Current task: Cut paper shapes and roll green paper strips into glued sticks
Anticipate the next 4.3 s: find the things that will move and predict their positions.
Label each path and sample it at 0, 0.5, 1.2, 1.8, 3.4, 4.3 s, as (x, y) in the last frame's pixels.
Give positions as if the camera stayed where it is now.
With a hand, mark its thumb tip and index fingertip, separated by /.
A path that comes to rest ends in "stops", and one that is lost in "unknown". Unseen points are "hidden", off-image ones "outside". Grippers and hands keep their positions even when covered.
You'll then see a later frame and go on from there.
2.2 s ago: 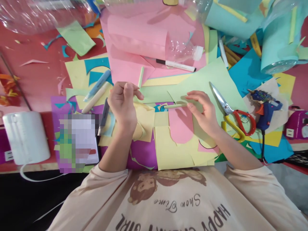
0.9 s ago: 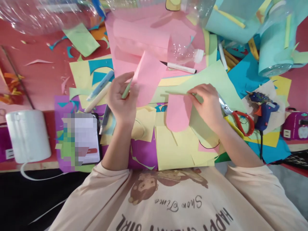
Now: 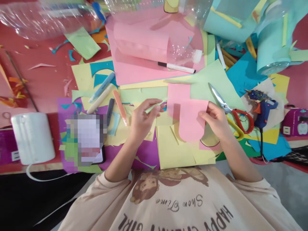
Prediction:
pink rounded paper cutout: (193, 120) (203, 112) (190, 114) (184, 122) stops
rolled green paper stick: (153, 108) (133, 88) (125, 87) stops
blue hot glue gun: (264, 107) (264, 107) (264, 107) (264, 107) (251, 107) (196, 105)
left hand: (161, 106)/(161, 102) (151, 95)/(153, 103) (166, 107)/(166, 110) (167, 108)/(169, 109) (168, 111)/(170, 108) (181, 128)/(186, 126)
right hand: (198, 113)/(197, 109) (194, 129)/(195, 110) (187, 130)/(182, 118) (243, 113)/(248, 105) (236, 122)/(238, 123) (193, 114)/(197, 118)

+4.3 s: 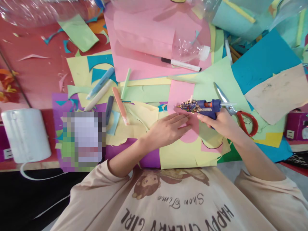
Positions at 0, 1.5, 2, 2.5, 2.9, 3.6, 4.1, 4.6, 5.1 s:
rolled green paper stick: (126, 84) (126, 84) (126, 84) (126, 84) (126, 84) (126, 84) (126, 84) (126, 84) (139, 77)
blue hot glue gun: (204, 108) (213, 108) (219, 108) (224, 107) (228, 108) (230, 108) (244, 105) (283, 99) (272, 100)
left hand: (183, 129)/(189, 126) (184, 130)/(191, 126) (184, 129)/(191, 126) (184, 130)/(191, 126) (184, 130)/(191, 125) (184, 130)/(191, 125) (185, 130)/(190, 123) (134, 91)/(127, 81) (137, 88)/(137, 85)
right hand: (197, 115)/(201, 119) (206, 115)/(214, 122) (209, 116)/(218, 123) (215, 116)/(223, 124) (217, 116)/(227, 125) (220, 116)/(227, 125) (232, 115)/(236, 118) (274, 108)/(282, 116) (253, 113)/(251, 114)

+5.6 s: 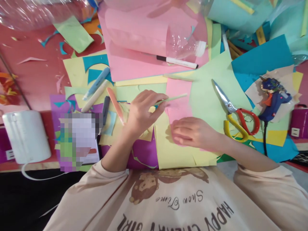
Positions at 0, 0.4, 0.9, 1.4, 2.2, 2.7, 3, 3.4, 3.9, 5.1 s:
pink rounded paper cutout: (180, 116) (183, 126) stops
rolled green paper stick: (172, 99) (178, 107) (178, 103) (178, 105) (176, 110) stops
left hand: (166, 101)/(167, 101) (175, 110)/(176, 108) (167, 104)/(166, 105) (166, 106)/(167, 107) (167, 110)/(167, 112) (166, 111)/(166, 114) stops
right hand: (177, 136)/(174, 133) (188, 107)/(186, 104) (196, 102)/(189, 99) (195, 104)/(194, 106) (194, 108)/(193, 110) (193, 109)/(193, 112) (192, 109)/(194, 112) (193, 109)/(194, 112) (194, 109)/(194, 112) (196, 108)/(197, 112)

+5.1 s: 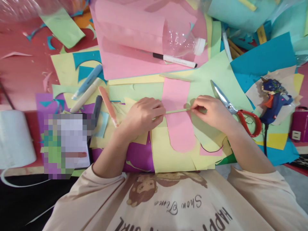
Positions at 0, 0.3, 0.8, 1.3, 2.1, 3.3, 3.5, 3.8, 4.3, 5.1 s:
pink rounded paper cutout: (180, 131) (180, 131) (180, 128) (183, 133) (173, 132) stops
rolled green paper stick: (174, 112) (174, 112) (172, 100) (178, 104) (176, 112) stops
left hand: (162, 112)/(161, 117) (162, 112)/(161, 116) (155, 102)/(161, 96) (147, 100)/(160, 97) (175, 116)/(173, 109) (174, 113)/(174, 108) (175, 115)/(175, 105) (176, 113)/(177, 110) (175, 114)/(177, 112) (177, 117)/(175, 108)
right hand: (195, 110)/(195, 114) (194, 110)/(194, 114) (195, 103)/(194, 105) (198, 106)/(199, 105) (180, 116)/(180, 112) (181, 116)/(181, 113) (182, 115)/(182, 113) (181, 115)/(181, 115) (182, 115)/(183, 118) (181, 116)/(182, 115)

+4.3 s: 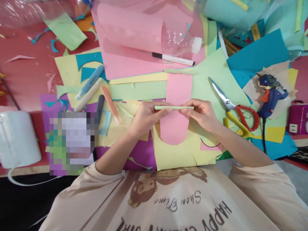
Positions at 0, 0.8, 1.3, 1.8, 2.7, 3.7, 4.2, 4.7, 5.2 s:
pink rounded paper cutout: (174, 127) (172, 126) (171, 127) (172, 127) (175, 124) (177, 126) (176, 125) (172, 122) (153, 93)
rolled green paper stick: (174, 108) (174, 107) (173, 107) (173, 107) (176, 104) (175, 107) (175, 106) (172, 103) (140, 72)
left hand: (175, 110)/(176, 108) (176, 112)/(175, 105) (175, 111)/(174, 107) (175, 112)/(174, 107) (168, 105)/(169, 101) (172, 107)/(172, 104) (172, 107)/(175, 103) (164, 103)/(166, 101) (125, 76)/(122, 67)
right hand: (181, 110)/(182, 114) (180, 111)/(181, 110) (180, 112)/(181, 112) (180, 111)/(182, 112) (181, 108)/(184, 107) (183, 108)/(177, 107) (183, 108)/(180, 105) (185, 107)/(185, 102) (191, 101)/(188, 100)

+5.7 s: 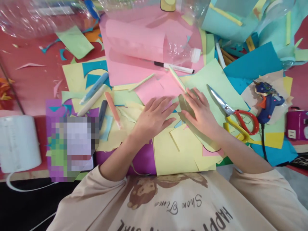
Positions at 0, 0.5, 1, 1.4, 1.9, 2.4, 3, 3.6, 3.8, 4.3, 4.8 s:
pink rounded paper cutout: (150, 91) (127, 90) (131, 89) stops
rolled green paper stick: (141, 82) (109, 86) stops
scissors with red and yellow handles: (228, 111) (228, 111) (228, 111) (226, 109) (236, 107) (239, 110) stops
large light green paper sheet: (207, 98) (207, 98) (207, 101) (204, 104) (193, 112) (185, 133) (186, 131) (185, 132) (185, 132) (183, 134) (182, 133)
left hand: (175, 119)/(178, 104) (162, 105)/(158, 89) (174, 119)/(181, 105) (169, 115)/(180, 105) (159, 112)/(169, 106) (148, 117)/(151, 110) (154, 109)/(160, 108) (163, 115)/(165, 114) (166, 123)/(168, 122) (182, 145)/(190, 133) (177, 141)/(187, 133)
right hand: (184, 111)/(179, 94) (181, 117)/(180, 107) (190, 116)/(189, 120) (213, 109)/(217, 96) (231, 109)/(231, 100) (228, 109)/(233, 95) (195, 106)/(191, 95) (200, 104)/(197, 104) (203, 103)/(199, 105) (203, 107)/(192, 105) (196, 123)/(190, 116)

